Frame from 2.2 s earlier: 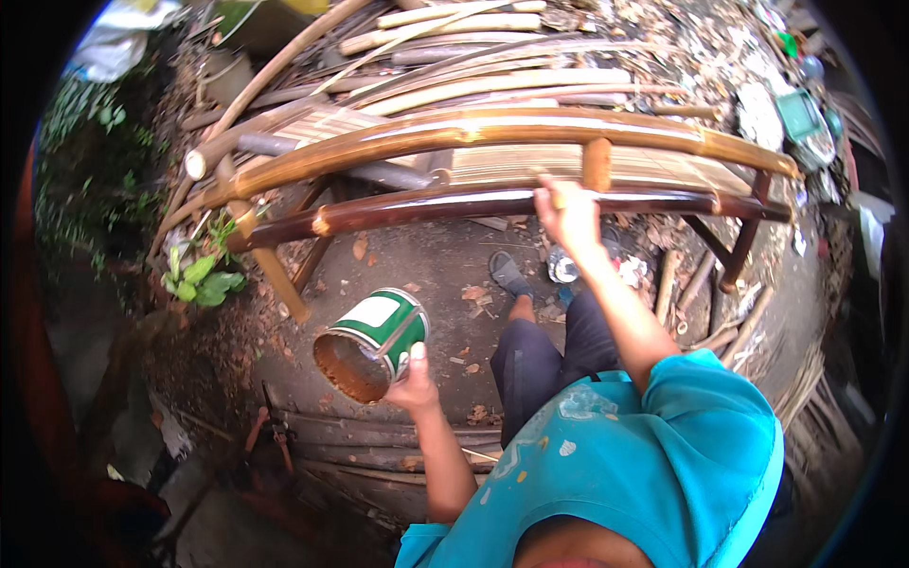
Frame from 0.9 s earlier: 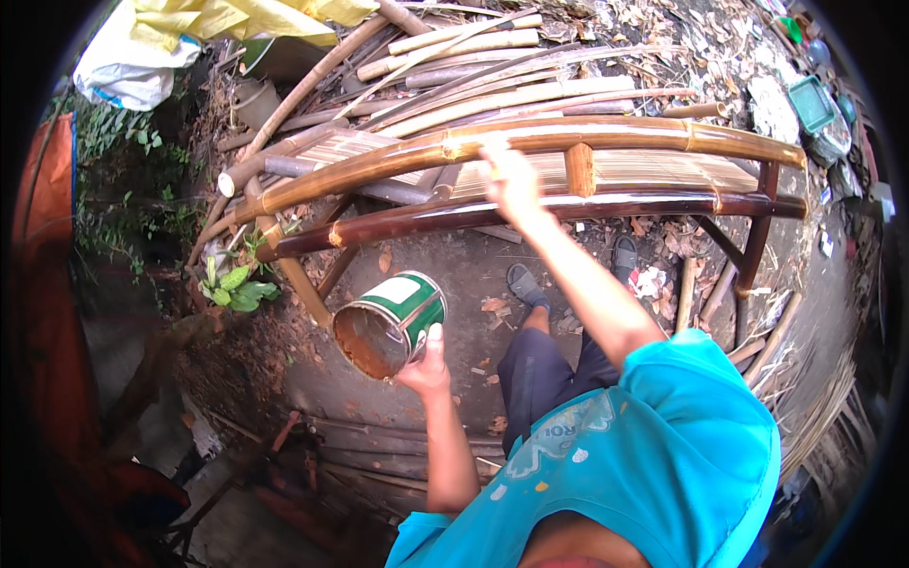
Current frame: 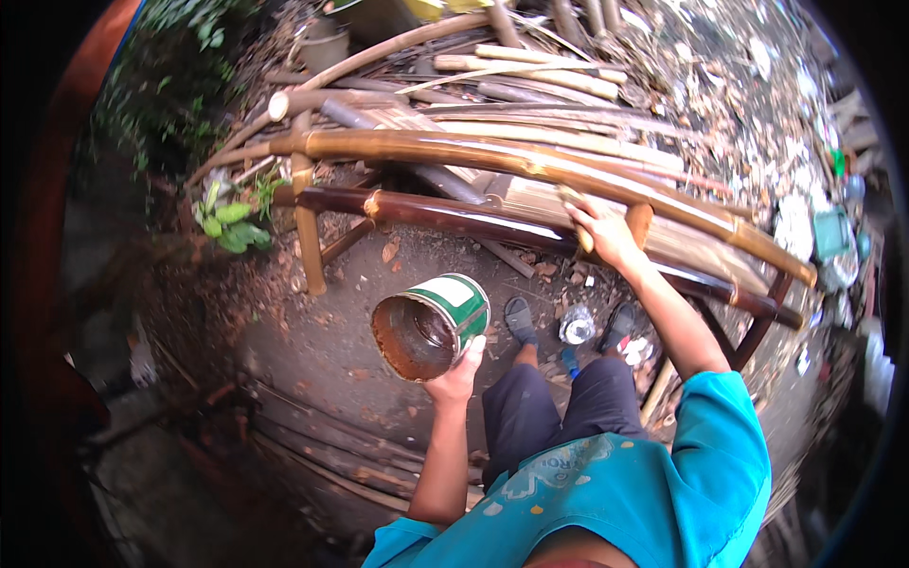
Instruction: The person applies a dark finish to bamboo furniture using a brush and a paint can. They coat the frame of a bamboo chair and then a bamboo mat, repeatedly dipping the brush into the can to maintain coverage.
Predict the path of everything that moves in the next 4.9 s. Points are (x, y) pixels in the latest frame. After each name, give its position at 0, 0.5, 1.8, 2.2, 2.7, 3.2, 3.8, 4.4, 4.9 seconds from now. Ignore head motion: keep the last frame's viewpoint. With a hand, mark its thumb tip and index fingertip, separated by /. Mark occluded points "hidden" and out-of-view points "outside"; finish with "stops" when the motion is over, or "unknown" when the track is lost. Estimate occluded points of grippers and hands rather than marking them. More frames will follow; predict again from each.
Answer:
green and white paint can: (430, 327) (390, 374) (417, 365) (409, 359) (405, 353) (369, 352) (335, 327) (278, 261) (266, 230)
wooden-handled paintbrush: (577, 217) (363, 132) (420, 166) (456, 174) (487, 185) (444, 184) (400, 191) (362, 103) (347, 113)
left hand: (480, 340)/(436, 313) (426, 369)/(388, 363) (460, 368)/(431, 352) (451, 360)/(413, 348) (446, 353)/(408, 341) (402, 349)/(375, 339) (368, 329)/(333, 320) (305, 255)/(276, 256) (290, 224)/(266, 227)
right hand: (580, 224)/(567, 206) (362, 138)/(368, 123) (433, 170)/(418, 164) (460, 183)/(456, 175) (486, 194)/(487, 192) (451, 188)/(441, 182) (404, 188)/(395, 175) (365, 116)/(364, 114) (350, 119)/(347, 119)

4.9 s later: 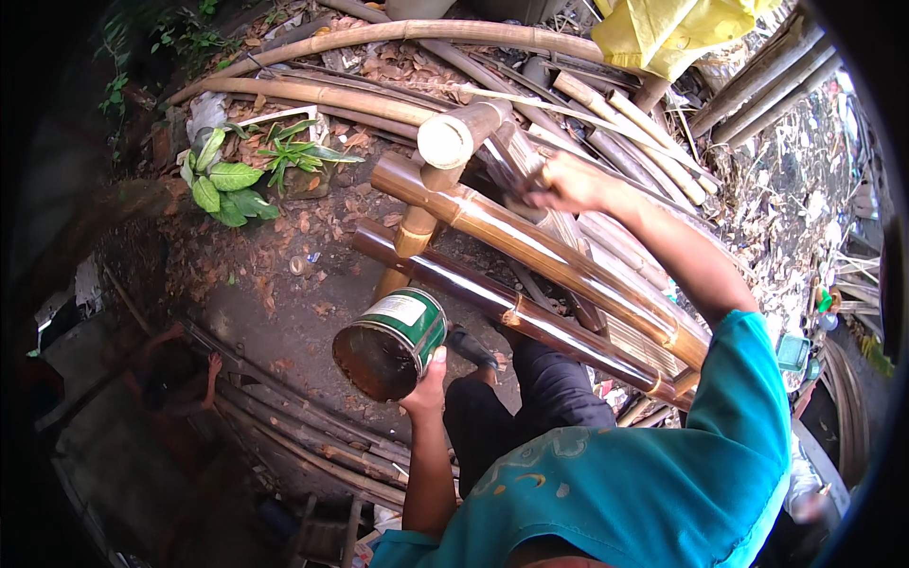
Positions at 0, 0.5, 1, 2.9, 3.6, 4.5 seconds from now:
green and white paint can: (389, 342) (385, 325) (375, 326) (336, 339) (294, 343) (312, 325)
wooden-handled paintbrush: (528, 186) (548, 189) (536, 194) (554, 190) (461, 132) (481, 191)
left hand: (437, 350)/(384, 332) (431, 336)/(383, 313) (422, 337)/(373, 316) (389, 357)/(333, 328) (339, 363)/(300, 331) (350, 346)/(317, 318)
right hand: (533, 202)/(524, 192) (546, 207)/(537, 198) (538, 202)/(523, 193) (546, 205)/(542, 192) (454, 126)/(461, 115) (484, 191)/(496, 174)

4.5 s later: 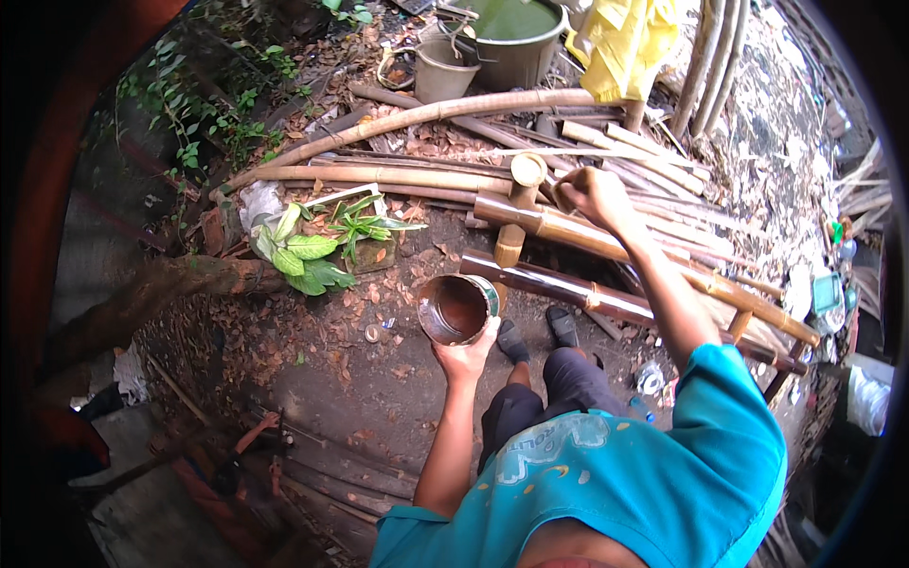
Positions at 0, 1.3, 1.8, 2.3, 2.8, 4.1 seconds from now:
green and white paint can: (459, 308) (511, 293) (474, 297) (443, 309) (430, 317) (426, 321)
wooden-handled paintbrush: (562, 190) (535, 299) (561, 225) (546, 174) (598, 186) (574, 217)
left hand: (492, 320)/(463, 301) (528, 325)/(478, 283) (509, 316)/(449, 290) (478, 318)/(430, 297) (466, 325)/(424, 308) (468, 327)/(430, 311)
right hand: (566, 188)/(568, 180) (534, 314)/(519, 297) (583, 212)/(570, 209) (544, 175)/(544, 171) (593, 177)/(596, 173) (576, 205)/(592, 205)

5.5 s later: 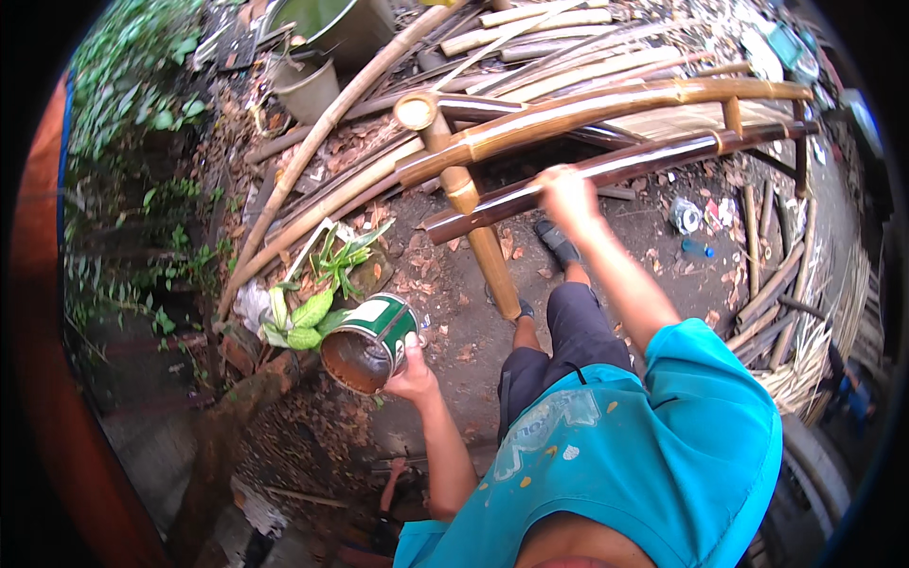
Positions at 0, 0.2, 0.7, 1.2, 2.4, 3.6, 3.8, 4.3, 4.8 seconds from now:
green and white paint can: (371, 342) (367, 333) (369, 340) (368, 340) (367, 321) (363, 396) (362, 387) (357, 364) (357, 337)
wooden-handled paintbrush: (545, 182) (475, 221) (449, 227) (450, 160) (482, 91) (415, 164) (403, 154) (569, 106) (533, 121)
left hand: (404, 336)/(372, 332) (407, 327)/(369, 324) (409, 335)/(375, 330) (405, 334)/(375, 330) (404, 316)/(367, 314) (391, 390)/(363, 390) (392, 379)/(365, 378) (391, 360)/(361, 355) (396, 332)/(359, 324)
right hand: (550, 180)/(549, 176) (481, 223)/(480, 214) (460, 230)/(450, 221) (454, 150)/(460, 146) (493, 86)/(480, 82) (438, 177)/(440, 165) (412, 164)/(403, 155) (544, 103)/(553, 98) (533, 123)/(533, 118)

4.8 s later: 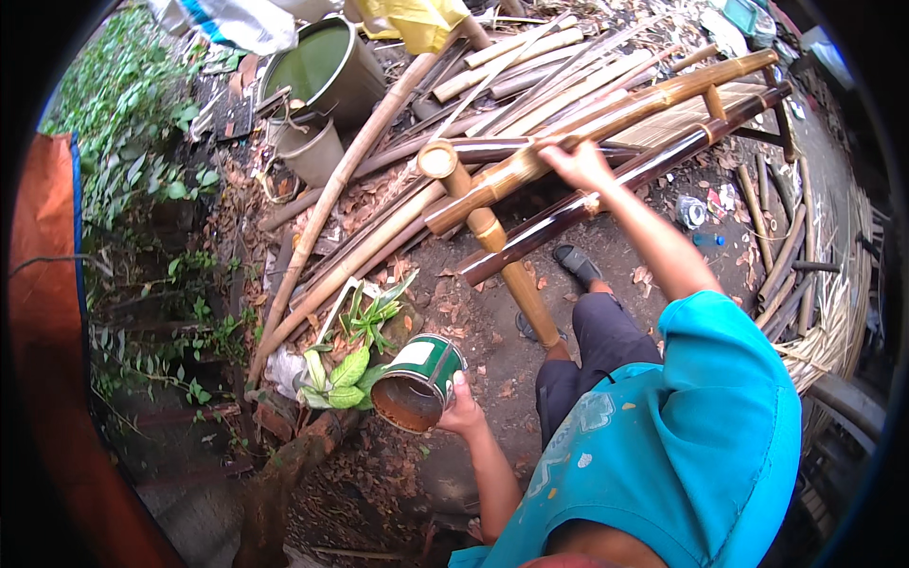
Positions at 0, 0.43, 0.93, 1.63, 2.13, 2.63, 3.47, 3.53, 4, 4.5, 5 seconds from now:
green and white paint can: (418, 382) (437, 326) (489, 255) (426, 344) (417, 393) (449, 369) (688, 328) (705, 329) (767, 313) (804, 264) (830, 245)
wooden-handled paintbrush: (548, 151) (548, 148) (714, 132) (518, 273) (565, 352) (547, 280) (702, 380) (704, 394) (719, 401) (776, 365) (805, 343)
left hand: (456, 371)/(417, 369) (484, 322)/(447, 314) (532, 259)/(486, 247) (471, 350)/(430, 334) (455, 398)/(427, 383) (484, 381)/(450, 361) (700, 350)/(688, 315) (713, 351)/(705, 317) (763, 340)/(768, 301) (796, 300)/(804, 250) (825, 275)/(829, 230)
right hand: (549, 152)/(547, 148) (561, 163)/(556, 158) (706, 131)/(706, 128) (522, 296)/(511, 286) (558, 347)/(552, 344) (549, 286)/(546, 283) (708, 374)/(702, 383) (711, 385)/(705, 395) (724, 397)/(722, 399) (778, 357)/(775, 361) (812, 339)/(805, 342)

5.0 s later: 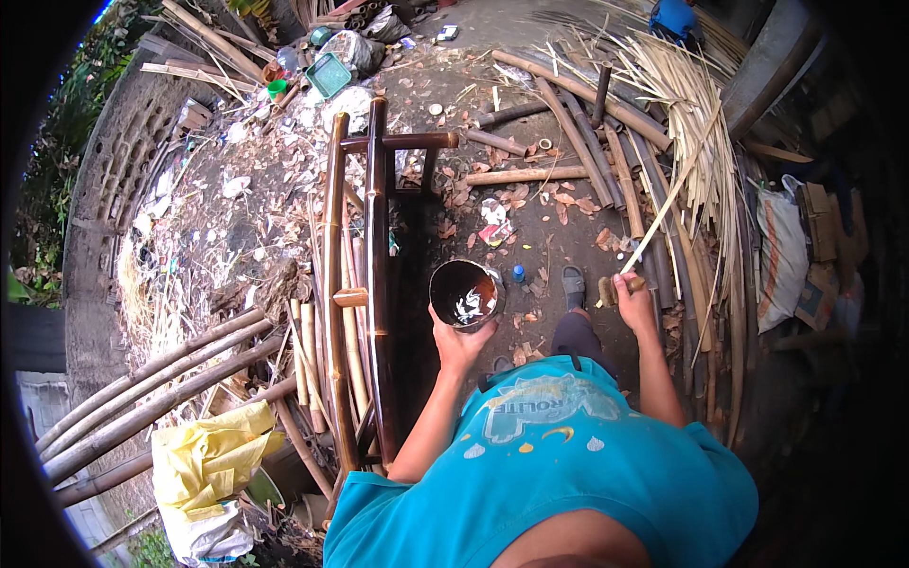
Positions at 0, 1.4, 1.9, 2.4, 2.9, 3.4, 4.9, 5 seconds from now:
green and white paint can: (466, 294) (429, 166) (433, 162) (425, 141) (418, 142) (407, 141) (353, 59) (350, 62)
wooden-handled paintbrush: (618, 288) (417, 118) (444, 135) (444, 128) (410, 132) (439, 131) (416, 24) (404, 28)
left hand: (497, 321)/(448, 289) (451, 147)/(424, 167) (447, 139)/(431, 164) (435, 123)/(423, 143) (428, 124)/(416, 144) (420, 126)/(407, 143) (367, 50)/(348, 64) (363, 54)/(342, 67)
right hand: (617, 277)/(619, 283) (421, 117)/(415, 119) (451, 125)/(445, 134) (446, 125)/(438, 133) (417, 129)/(410, 133) (434, 129)/(437, 132) (412, 22)/(418, 23) (400, 25)/(405, 27)

